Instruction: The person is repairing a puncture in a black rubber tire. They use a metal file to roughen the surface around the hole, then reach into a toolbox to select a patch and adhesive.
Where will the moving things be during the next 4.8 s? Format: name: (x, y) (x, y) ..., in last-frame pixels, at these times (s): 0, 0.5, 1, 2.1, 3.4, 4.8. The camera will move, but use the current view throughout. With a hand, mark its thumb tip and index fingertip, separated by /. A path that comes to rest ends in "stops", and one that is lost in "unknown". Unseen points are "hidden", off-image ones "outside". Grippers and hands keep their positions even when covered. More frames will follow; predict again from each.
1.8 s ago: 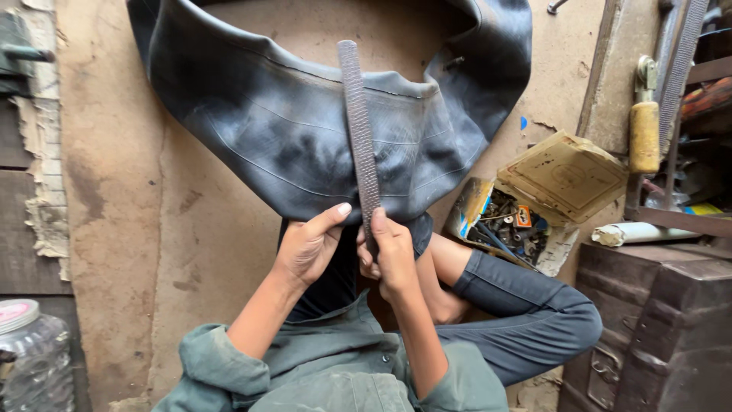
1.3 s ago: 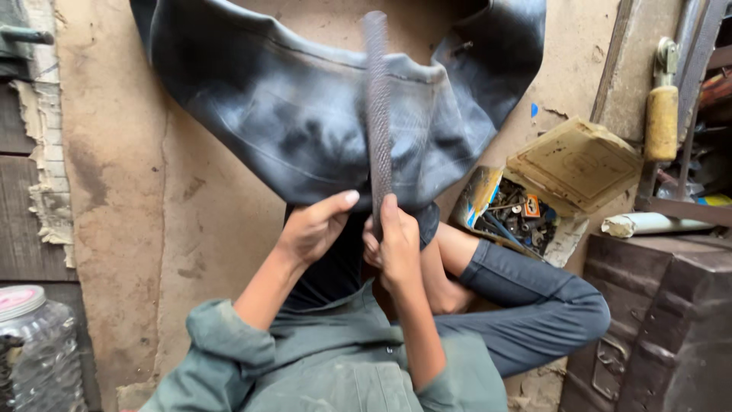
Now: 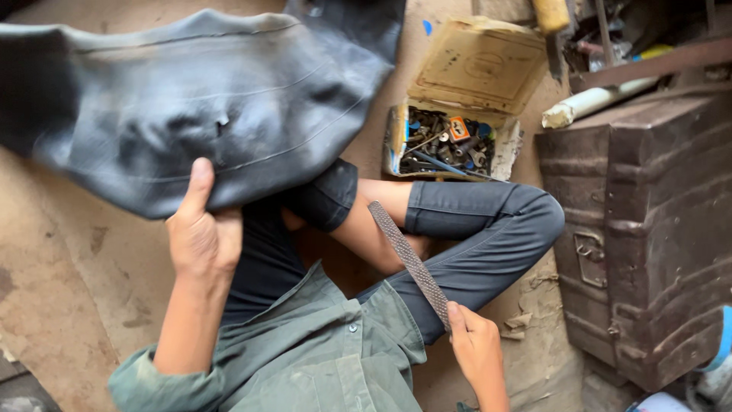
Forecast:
black rubber inner tube: (206, 97) (245, 101) (241, 99) (252, 92) (237, 107) (252, 96)
metal rasp file: (417, 272) (390, 247) stops
thin blue-green rod: (440, 164) (440, 164) (440, 164) (440, 164) (440, 164) (403, 155)
left hand: (207, 167)/(188, 139) (256, 232)/(240, 226) (235, 206)/(167, 173) (224, 215)/(165, 180) (194, 238)/(130, 230) (214, 217)/(153, 199)
right hand: (453, 304)/(449, 320) (512, 223)/(511, 225) (424, 160)/(441, 142) (439, 164)/(426, 126) (402, 146)/(407, 133) (418, 157)/(421, 145)

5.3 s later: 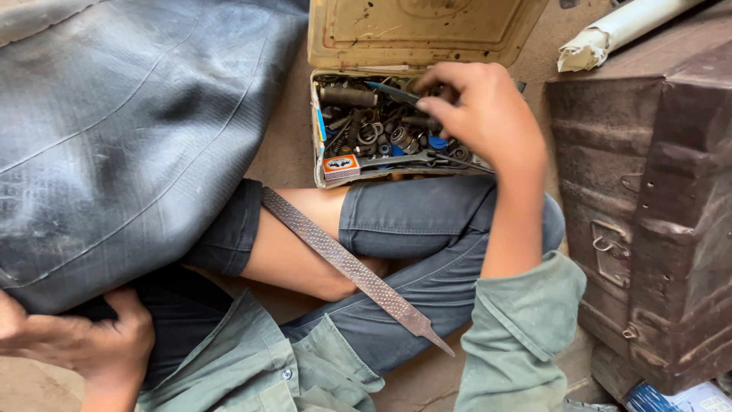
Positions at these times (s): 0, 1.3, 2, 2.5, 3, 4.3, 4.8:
black rubber inner tube: (114, 143) (127, 138) (97, 145) (93, 156) (83, 182) (136, 145) (126, 149)
orange matchbox: (341, 167) (341, 167) (341, 167) (341, 167) (341, 167) (365, 140) (378, 147)
thin blue-green rod: (398, 94) (418, 97) (398, 104) stops
left hand: (123, 281)/(4, 297) (126, 290)/(14, 319) (137, 288)/outside (146, 290)/(15, 311) (158, 308)/(31, 323) (160, 278)/(43, 294) (166, 279)/(42, 291)
right hand: (433, 106)/(429, 92) (471, 88)/(458, 81) (558, 99)/(550, 106) (510, 112)/(526, 123) (520, 124)/(529, 132) (360, 159)/(417, 112) (419, 119)/(473, 112)

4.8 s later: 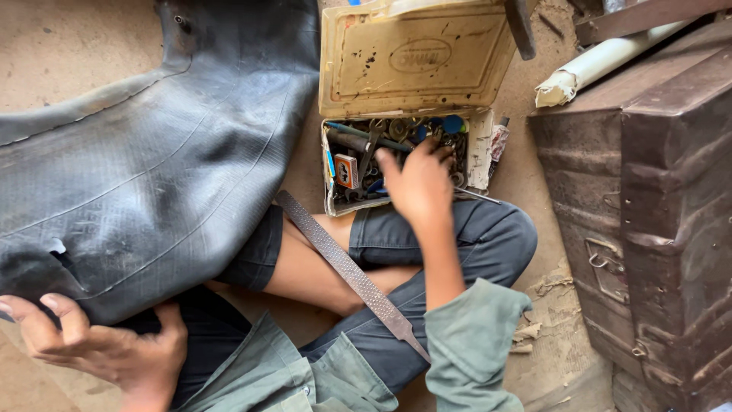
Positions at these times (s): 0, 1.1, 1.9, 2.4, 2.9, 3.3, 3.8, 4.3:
black rubber inner tube: (132, 177) (134, 176) (110, 192) (77, 221) (83, 228) (73, 246) (49, 277) (29, 262)
thin flat metal blade: hidden hidden hidden (485, 150) (492, 193) (430, 215) (203, 270) (58, 231)
left hand: (158, 295)/(49, 296) (167, 290)/(59, 290) (170, 297)/(71, 304) (170, 307)/(71, 317) (175, 308)/(79, 318) (182, 315)/(80, 325) (178, 328)/(76, 344) (194, 334)/(145, 334)
right hand: (387, 148)/(436, 142) (410, 150)/(452, 154) (474, 149)/(485, 134) (480, 168)/(484, 155) (515, 199)/(511, 194) (486, 224)/(472, 221) (207, 248)/(200, 236) (32, 220)/(37, 210)

